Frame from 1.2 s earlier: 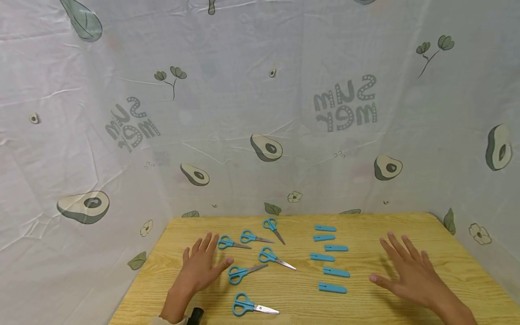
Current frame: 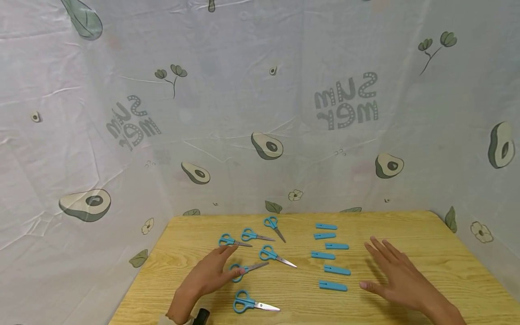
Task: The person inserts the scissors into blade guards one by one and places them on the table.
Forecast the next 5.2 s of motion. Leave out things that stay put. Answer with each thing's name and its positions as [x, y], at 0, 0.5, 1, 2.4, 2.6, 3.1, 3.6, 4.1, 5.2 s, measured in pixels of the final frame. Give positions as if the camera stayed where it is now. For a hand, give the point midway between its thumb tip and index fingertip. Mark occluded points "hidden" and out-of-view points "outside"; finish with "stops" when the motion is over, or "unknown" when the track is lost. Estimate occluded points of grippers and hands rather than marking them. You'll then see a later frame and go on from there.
left hand: [246, 257] [254, 267] [257, 271] [261, 289] [261, 292] [262, 300] [260, 304] [261, 306] [260, 301]
right hand: [367, 263] [361, 268] [356, 271] [342, 284] [341, 284] [340, 288] [341, 290] [342, 292] [344, 287]

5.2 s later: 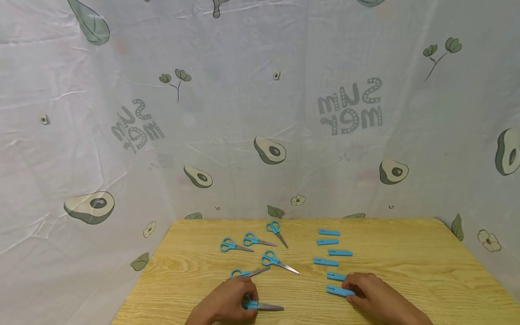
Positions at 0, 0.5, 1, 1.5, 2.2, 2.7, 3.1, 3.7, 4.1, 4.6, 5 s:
blue-handled scissors: [257, 305] [257, 302] [256, 299] [257, 296] [257, 294] [256, 287] [257, 288] [259, 286] [260, 284] [264, 280] [266, 280]
left hand: [261, 307] [260, 303] [261, 300] [264, 297] [266, 293] [263, 286] [263, 284] [263, 281] [264, 279] [267, 275] [269, 274]

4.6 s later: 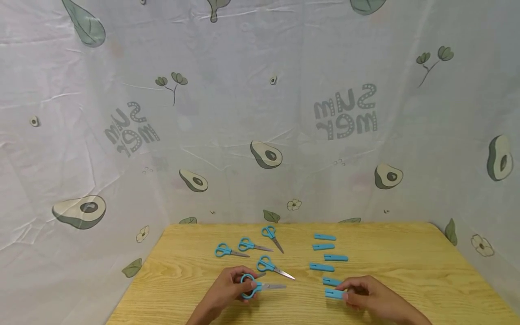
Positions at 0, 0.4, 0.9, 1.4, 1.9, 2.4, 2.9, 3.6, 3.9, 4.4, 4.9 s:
blue-handled scissors: [259, 286] [261, 285] [265, 284] [268, 283] [271, 283] [275, 283] [276, 282] stops
blue plastic blade guard: [337, 294] [336, 295] [334, 295] [330, 294] [327, 294] [325, 293] [323, 290] [318, 288] [320, 286] [319, 284] [315, 286]
left hand: [262, 281] [264, 279] [269, 278] [272, 277] [275, 276] [278, 277] [280, 275] stops
right hand: [345, 293] [344, 294] [342, 293] [338, 292] [335, 293] [333, 290] [332, 289] [327, 286] [329, 284] [328, 282] [323, 283]

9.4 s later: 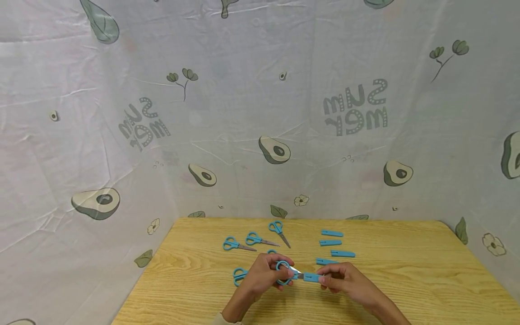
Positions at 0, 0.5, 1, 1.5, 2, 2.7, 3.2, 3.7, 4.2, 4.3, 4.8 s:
blue-handled scissors: [294, 275] [294, 275] [295, 275] [295, 274] [296, 274] [297, 273] [297, 274] [296, 275] [298, 277] [299, 279] [299, 286]
left hand: [299, 269] [299, 268] [300, 268] [300, 267] [302, 268] [303, 268] [305, 267] [305, 269] [306, 272] [306, 274] [307, 281]

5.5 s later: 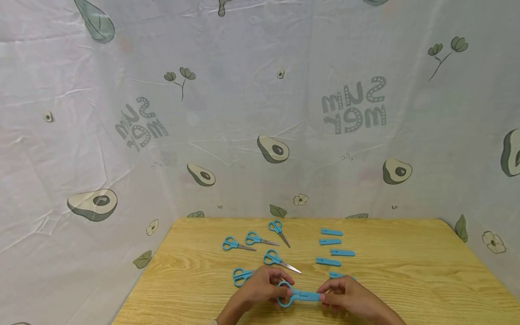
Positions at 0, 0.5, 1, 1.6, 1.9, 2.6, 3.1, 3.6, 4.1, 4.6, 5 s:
blue-handled scissors: [293, 294] [293, 299] [292, 301] [292, 306] stops
blue plastic blade guard: [309, 296] [310, 301] [310, 304] [311, 310] stops
left hand: [298, 289] [297, 292] [295, 294] [292, 297] [291, 294] [288, 290] [283, 286] [274, 280] [264, 273] [256, 268] [254, 267]
right hand: [323, 295] [327, 300] [327, 302] [328, 305] [328, 304] [333, 299] [342, 290] [349, 285] [355, 280] [358, 276] [359, 273]

